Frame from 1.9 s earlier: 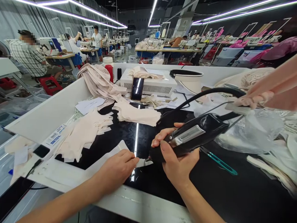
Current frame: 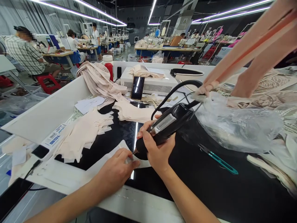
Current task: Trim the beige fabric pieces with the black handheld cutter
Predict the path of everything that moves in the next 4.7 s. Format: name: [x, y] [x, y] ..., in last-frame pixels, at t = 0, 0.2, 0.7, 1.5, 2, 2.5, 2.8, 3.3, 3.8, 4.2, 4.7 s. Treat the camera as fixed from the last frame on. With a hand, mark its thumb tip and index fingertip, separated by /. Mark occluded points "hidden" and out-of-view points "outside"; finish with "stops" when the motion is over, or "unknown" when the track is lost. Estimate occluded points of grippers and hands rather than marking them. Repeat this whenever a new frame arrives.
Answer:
black handheld cutter: [163, 126] [163, 124] [185, 141] [180, 141] [181, 142] [176, 139] [176, 138] [175, 138] [174, 138] [176, 136] [172, 136]
left hand: [131, 164]/[140, 162] [132, 163]/[139, 162] [135, 167]/[136, 167] [133, 161]/[137, 163] [134, 160]/[130, 166] [135, 160]/[134, 165] [136, 161]/[135, 166] [133, 158]/[135, 162] [133, 159]/[137, 161] stops
right hand: [141, 129]/[157, 119] [143, 127]/[156, 121] [159, 145]/[177, 132] [154, 145]/[174, 134] [156, 144]/[176, 133] [154, 141]/[173, 131] [153, 141]/[173, 131] [152, 142]/[169, 135] [153, 141]/[169, 136] [154, 140]/[171, 132] [151, 139]/[167, 135]

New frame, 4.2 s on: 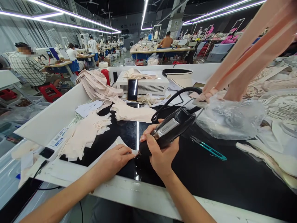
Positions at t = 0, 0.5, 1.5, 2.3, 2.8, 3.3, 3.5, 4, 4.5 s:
black handheld cutter: [168, 130] [165, 131] [205, 116] stops
beige fabric piece: [109, 153] [109, 153] [128, 151] [136, 115] [136, 115] [133, 114] stops
beige fabric piece: hidden hidden hidden hidden hidden hidden hidden [90, 133] [111, 140]
left hand: [129, 157]/[136, 157] [128, 157]/[137, 157] [135, 121]/[137, 121] [126, 107]/[124, 104] [133, 114]/[134, 109] [122, 111]/[125, 107] [107, 114]/[108, 114] [94, 119]/[92, 120] [106, 130]/[106, 130]
right hand: [144, 133]/[158, 124] [143, 132]/[155, 127] [134, 149]/[130, 143] [144, 106]/[146, 106] [139, 113]/[140, 111] [140, 115]/[138, 110] [138, 119]/[135, 114] [130, 130]/[127, 126] [115, 131]/[112, 132]

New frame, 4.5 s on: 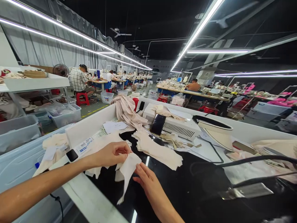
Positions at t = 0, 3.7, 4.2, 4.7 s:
beige fabric piece: [129, 170] hidden hidden [128, 182]

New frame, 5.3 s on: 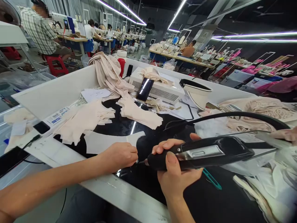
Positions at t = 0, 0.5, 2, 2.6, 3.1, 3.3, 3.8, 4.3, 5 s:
black handheld cutter: [200, 154] [200, 151] [199, 152] [199, 152] [199, 150] [200, 149] [195, 148] [193, 148] [224, 149]
beige fabric piece: [114, 142] [113, 142] [112, 142] [112, 141] [111, 141] [111, 141] [112, 141] [112, 141] [106, 152]
left hand: [135, 157]/[131, 161] [135, 162]/[135, 160] [131, 156]/[134, 162] [132, 159]/[133, 162] [132, 158]/[133, 162] [133, 159]/[133, 162] [133, 158]/[133, 162] [131, 158]/[137, 159] [127, 176]/[132, 179]
right hand: [166, 145]/[192, 133] [165, 142]/[191, 132] [163, 144]/[186, 134] [163, 143]/[186, 134] [164, 141]/[188, 133] [165, 141]/[190, 132] [162, 140]/[187, 133] [159, 139]/[184, 132] [184, 139]/[213, 135]

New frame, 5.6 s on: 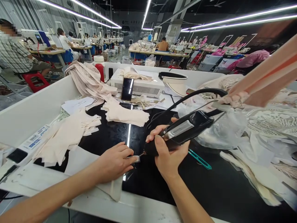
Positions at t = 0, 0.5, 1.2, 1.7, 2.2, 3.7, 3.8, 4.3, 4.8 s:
black handheld cutter: [180, 132] [180, 132] [177, 131] [181, 136] [188, 139] [178, 137] [175, 137] [181, 138] [187, 147]
left hand: [132, 166]/[137, 160] [131, 165]/[136, 158] [132, 165]/[136, 158] [131, 164]/[136, 159] [126, 165]/[130, 163] [127, 164]/[131, 162] [128, 164]/[131, 162] [127, 163]/[131, 162] [114, 169]/[125, 160]
right hand: [152, 133]/[173, 120] [153, 133]/[173, 120] [153, 131]/[171, 119] [154, 136]/[173, 123] [156, 137]/[175, 126] [151, 137]/[168, 124] [148, 137]/[165, 125] [154, 136]/[172, 125] [153, 143]/[174, 131]

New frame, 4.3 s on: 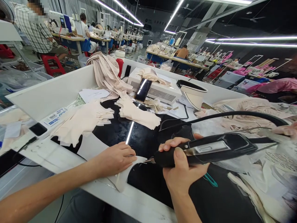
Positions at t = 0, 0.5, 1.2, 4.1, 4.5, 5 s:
black handheld cutter: [206, 150] [211, 161] [218, 176] [199, 157] [223, 167] [216, 171]
beige fabric piece: [103, 153] [105, 154] [105, 152] [126, 165] [126, 157] [122, 157]
left hand: [133, 161]/[137, 160] [119, 163]/[132, 157] [123, 166]/[126, 167] [124, 153]/[121, 154] [128, 168]/[130, 173] [136, 177]/[136, 179]
right hand: [173, 142]/[195, 135] [171, 148]/[197, 142] [172, 159]/[200, 152] [177, 148]/[202, 138] [179, 155]/[204, 147] [174, 159]/[196, 150]

